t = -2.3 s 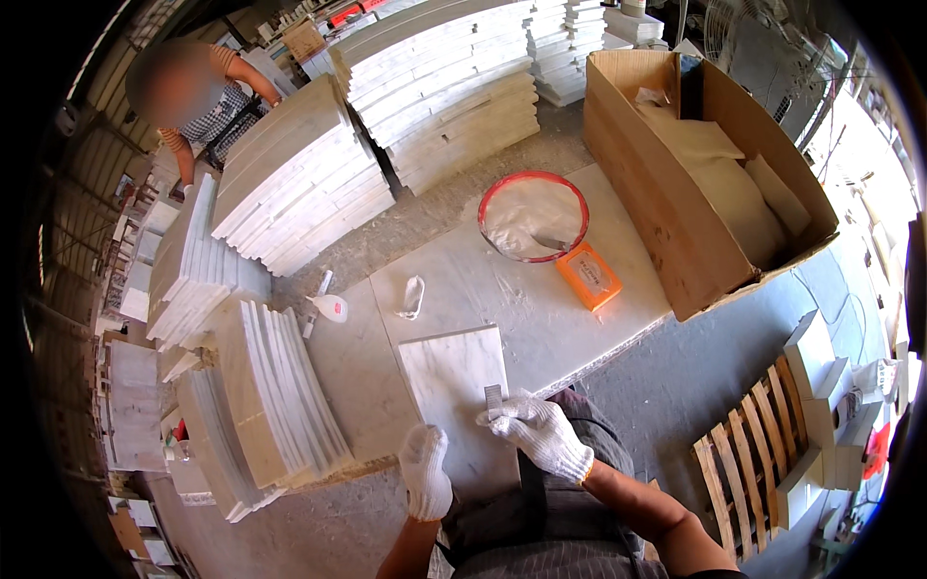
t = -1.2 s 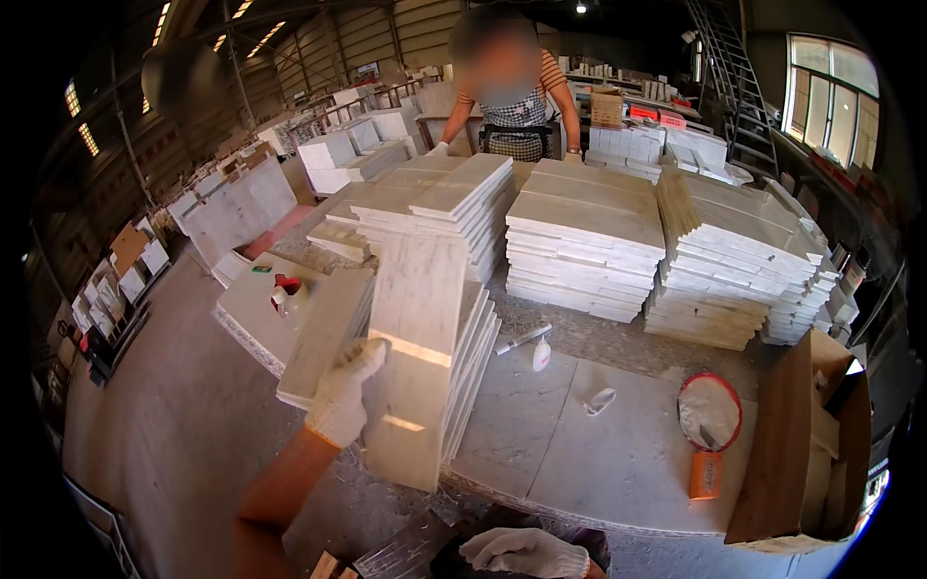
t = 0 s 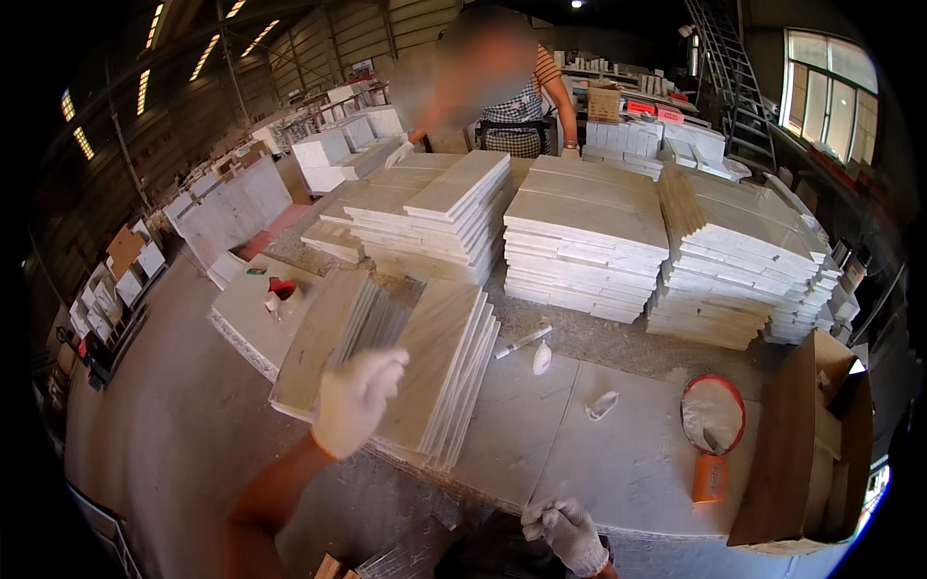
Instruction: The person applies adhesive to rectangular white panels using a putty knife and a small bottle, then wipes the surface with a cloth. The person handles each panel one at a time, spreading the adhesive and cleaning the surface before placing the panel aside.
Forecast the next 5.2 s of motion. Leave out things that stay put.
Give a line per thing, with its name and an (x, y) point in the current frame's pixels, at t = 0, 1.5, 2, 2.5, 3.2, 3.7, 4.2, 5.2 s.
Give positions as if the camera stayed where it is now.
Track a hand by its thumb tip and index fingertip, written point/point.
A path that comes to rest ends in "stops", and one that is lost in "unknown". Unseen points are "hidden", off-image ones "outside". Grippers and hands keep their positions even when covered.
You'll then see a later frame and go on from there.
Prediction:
flat metal putty blade: (535, 518) (715, 484) (747, 428) (734, 427) (743, 427) stops
small white glue bottle: (542, 358) (542, 358) (542, 358) (542, 358) (542, 358) (542, 358) (559, 342) (583, 331)
left hand: (397, 374)/(402, 359) outside outside/(594, 575) outside/(574, 578) (612, 500)/(627, 478) (542, 409)/(528, 381) (557, 364)/(551, 355) (577, 360)/(559, 331)
right hand: (546, 510)/(538, 508) (706, 520)/(719, 490) (760, 440)/(758, 429) (745, 425)/(744, 413) (617, 546)/(624, 529) (623, 546)/(621, 532) (640, 518)/(633, 504) (667, 486)/(659, 468)

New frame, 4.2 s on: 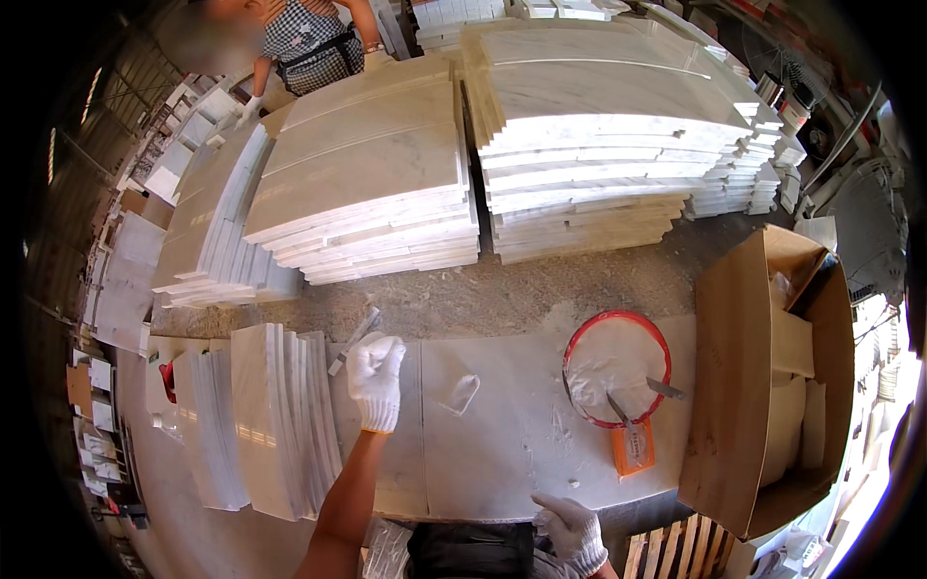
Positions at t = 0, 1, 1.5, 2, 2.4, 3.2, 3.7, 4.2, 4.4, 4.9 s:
small white glue bottle: (377, 343) (410, 304) (409, 304) (445, 304) stops
spare white glove rag: hidden hidden hidden hidden hidden hidden (831, 389) (831, 389) (831, 389) (845, 416)
left hand: (401, 349)/(388, 344) (430, 325)/(396, 298) (421, 315)/(401, 295) (453, 313)/(437, 293) (437, 336)/(399, 301) (549, 454)/(552, 436) (771, 456)/(767, 431) (799, 484)/(817, 455) (801, 484)/(819, 462) (806, 499)/(818, 484)
right hand: (546, 513)/(537, 495) (557, 495)/(543, 473) (552, 512)/(548, 486) (555, 519)/(554, 495) (557, 519)/(554, 495) (607, 548)/(603, 535) (744, 552)/(752, 534) (805, 443)/(813, 425) (795, 388)/(807, 365) (834, 417)/(828, 412)

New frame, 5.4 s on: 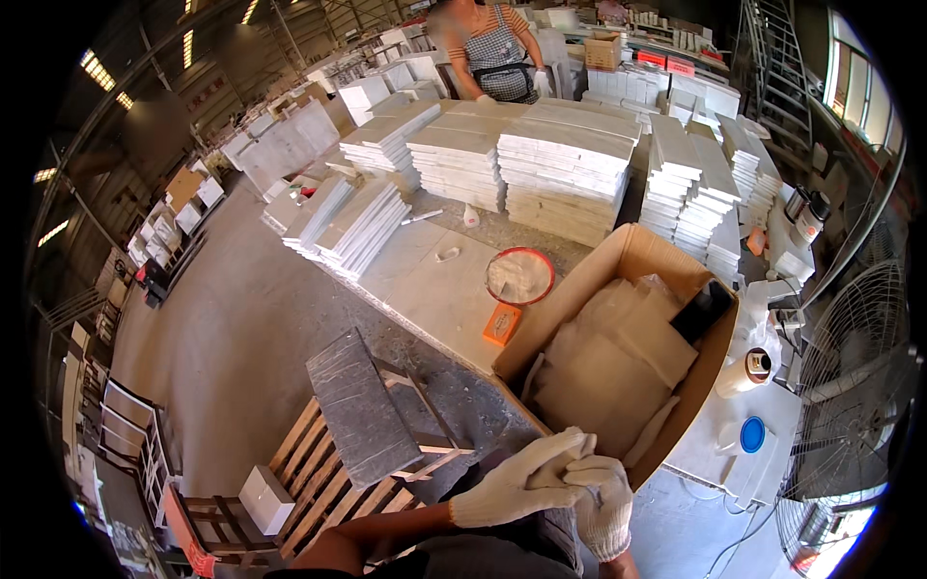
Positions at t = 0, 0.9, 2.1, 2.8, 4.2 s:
small white cloth strip: (448, 253) (448, 253) (448, 253) (442, 262) (519, 265)
spare white glove rag: (562, 463) (359, 279) (416, 233) (346, 288) (373, 498)
left hand: (569, 501)/(573, 436) (378, 289)/(365, 270) (428, 252)/(431, 250) (344, 297)/(343, 287) (366, 496)/(372, 494)
right hand: (560, 485)/(567, 481) (488, 351)/(489, 345) (495, 329)/(492, 317) (443, 271)/(444, 260) (512, 242)/(514, 247)

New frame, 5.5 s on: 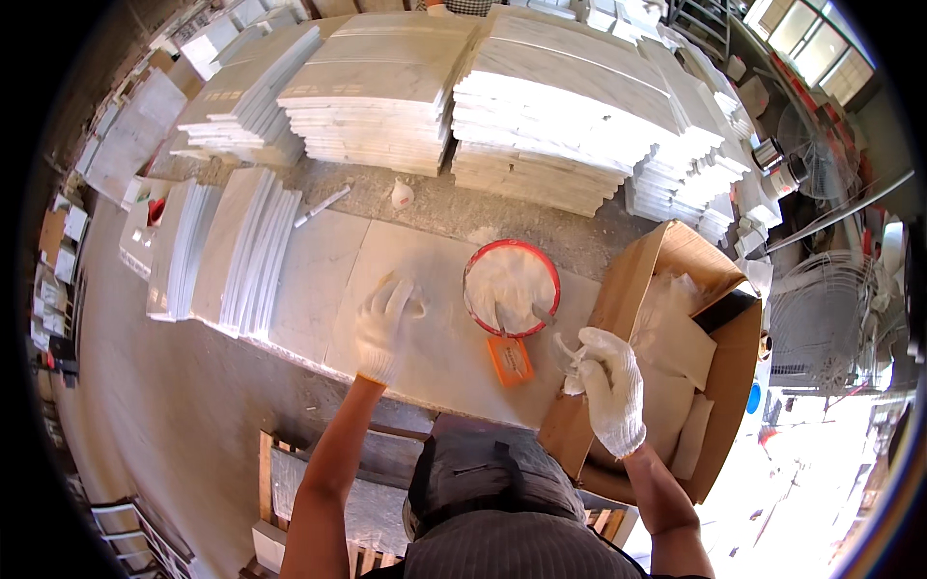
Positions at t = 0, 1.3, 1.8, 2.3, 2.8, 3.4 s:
spare white glove rag: (403, 303) (423, 342) (393, 335) (367, 326) (425, 302) (426, 359)
left hand: (402, 306)/(408, 283) (419, 358)/(438, 353) (389, 333)/(405, 333) (363, 329)/(375, 330) (430, 301)/(438, 304) (423, 372)/(430, 369)

